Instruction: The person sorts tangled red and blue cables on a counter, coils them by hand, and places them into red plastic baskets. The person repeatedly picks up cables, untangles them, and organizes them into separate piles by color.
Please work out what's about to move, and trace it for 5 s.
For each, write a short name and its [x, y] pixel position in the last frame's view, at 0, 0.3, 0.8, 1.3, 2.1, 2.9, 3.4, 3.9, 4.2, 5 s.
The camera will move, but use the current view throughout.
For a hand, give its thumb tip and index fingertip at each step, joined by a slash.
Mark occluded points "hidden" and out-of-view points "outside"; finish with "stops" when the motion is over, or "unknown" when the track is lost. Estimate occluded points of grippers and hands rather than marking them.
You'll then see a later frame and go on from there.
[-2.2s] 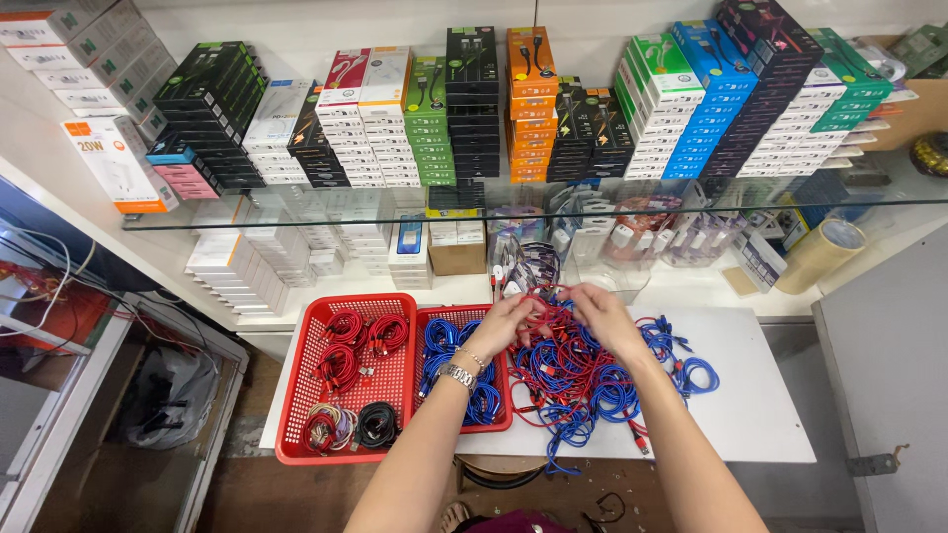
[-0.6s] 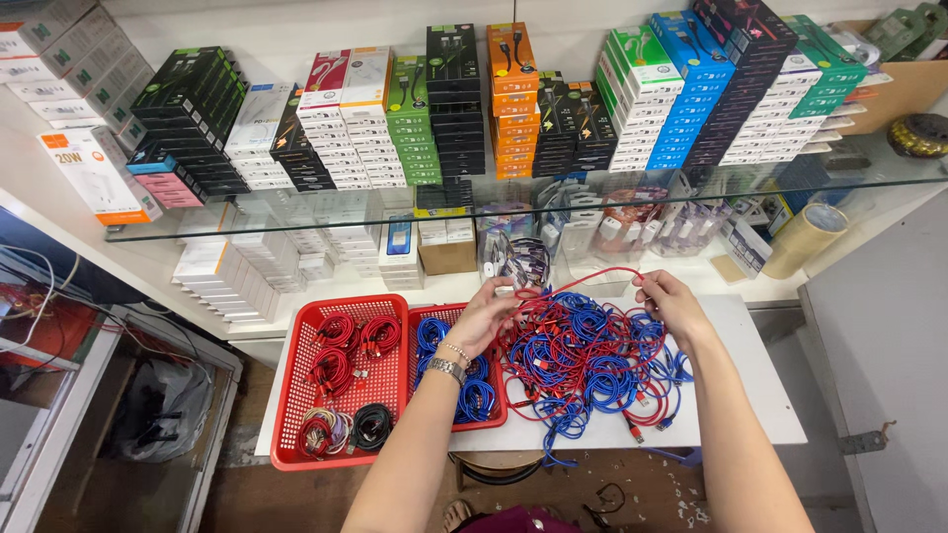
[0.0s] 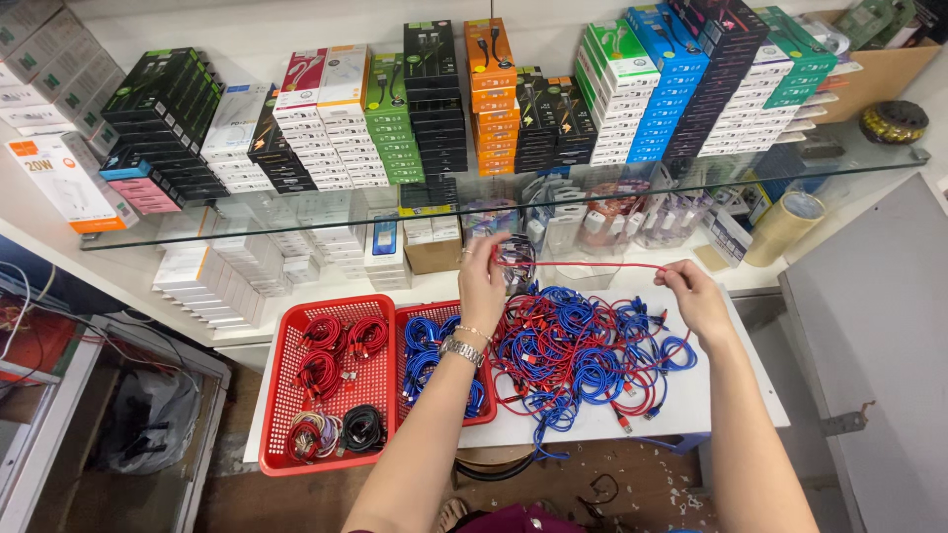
red braided cable: [570, 264] [534, 289] [546, 294] [537, 278] [526, 291] [524, 305] [481, 251] [466, 299] [496, 322] [494, 286]
left hand: [494, 261]/[506, 235] [535, 289]/[540, 280] [517, 295]/[520, 298] [505, 292]/[519, 310] [511, 299]/[518, 321] [521, 305]/[524, 333] [501, 263]/[498, 265] [474, 315]/[469, 311] [499, 322]/[489, 340] [491, 274]/[506, 276]
right hand: [669, 273]/[663, 276] [672, 281]/[676, 264] [596, 290]/[591, 283] [597, 264]/[591, 266] [567, 268]/[557, 276] [560, 290]/[555, 295] [540, 329]/[534, 341] [634, 257]/[616, 258] [630, 313]/[635, 302] [519, 344]/[507, 354]

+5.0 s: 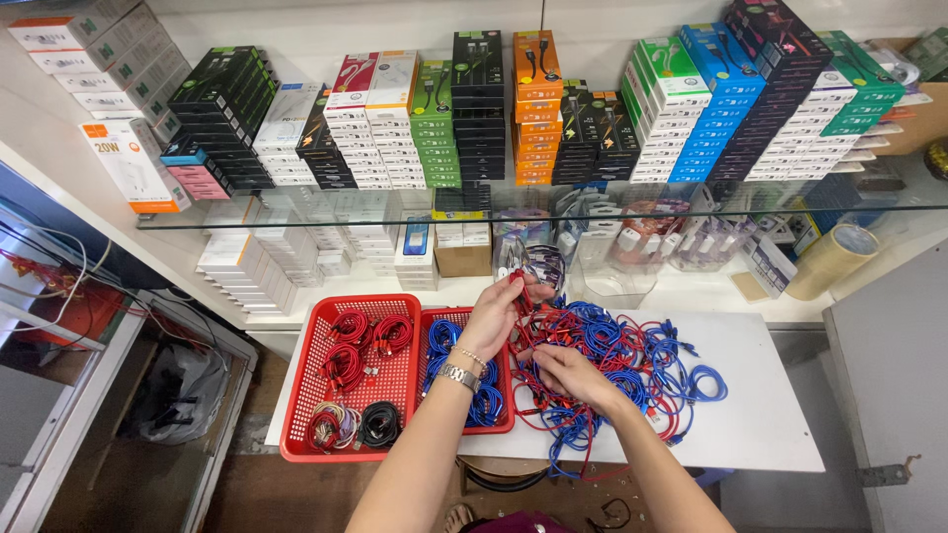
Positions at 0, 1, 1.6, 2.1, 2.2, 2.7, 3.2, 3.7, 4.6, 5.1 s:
red braided cable: [520, 293] [502, 278] [527, 325] [514, 298] [520, 309] [542, 313] [530, 314] [521, 319] [378, 364] [378, 370]
left hand: [518, 281]/[533, 284] [475, 261]/[480, 273] [530, 310]/[529, 339] [520, 292]/[519, 302] [524, 300]/[523, 311] [536, 316]/[539, 309] [516, 315]/[513, 301] [512, 316]/[509, 297] [366, 366]/[354, 365] [367, 375]/[365, 370]
right hand: [540, 353]/[527, 362] [553, 341]/[536, 343] [568, 299]/[563, 301] [525, 342]/[523, 340] [529, 331]/[532, 325] [552, 303]/[548, 296] [543, 319]/[545, 306] [534, 317]/[534, 290] [381, 360]/[387, 348] [392, 363]/[394, 358]

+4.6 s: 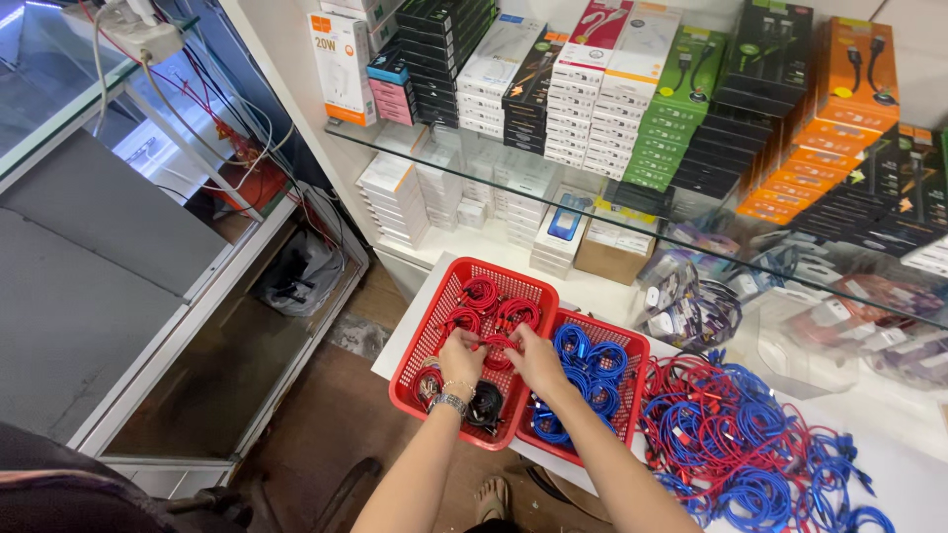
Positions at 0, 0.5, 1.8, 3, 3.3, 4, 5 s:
blue braided cable: hidden hidden hidden hidden [765, 425] [802, 439] [791, 418]
tangled pile of red and blue cables: [736, 441] [736, 441] [741, 454] [747, 459] [751, 464] [791, 518] [791, 518]
left hand: [485, 347]/[474, 340] [481, 354]/[480, 347] [694, 420]/[689, 418] [676, 433]/[673, 419] [713, 424]/[703, 418] [790, 455]/[794, 435] [772, 434]/[778, 381]
right hand: [506, 352]/[515, 341] [505, 349]/[507, 343] [741, 455]/[779, 457] [680, 512]/[700, 482] [741, 470]/[762, 469] [845, 435]/[827, 427] [845, 423]/[841, 406]

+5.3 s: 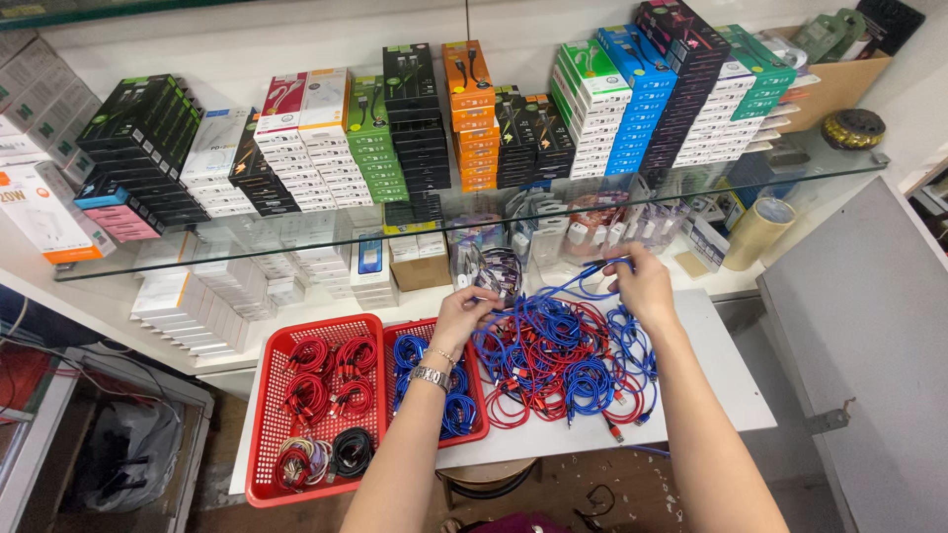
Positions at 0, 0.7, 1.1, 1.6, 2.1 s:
blue braided cable: [545, 298] [504, 312] [494, 310] [522, 302] [526, 301]
left hand: [493, 301]/[496, 297] [484, 284]/[480, 261] [479, 279]/[474, 248] [492, 287]/[499, 266] [517, 310]/[512, 304]
right hand: [618, 263]/[610, 254] [527, 335]/[532, 328] [490, 349]/[495, 322] [548, 283]/[537, 286] [524, 299]/[539, 285]

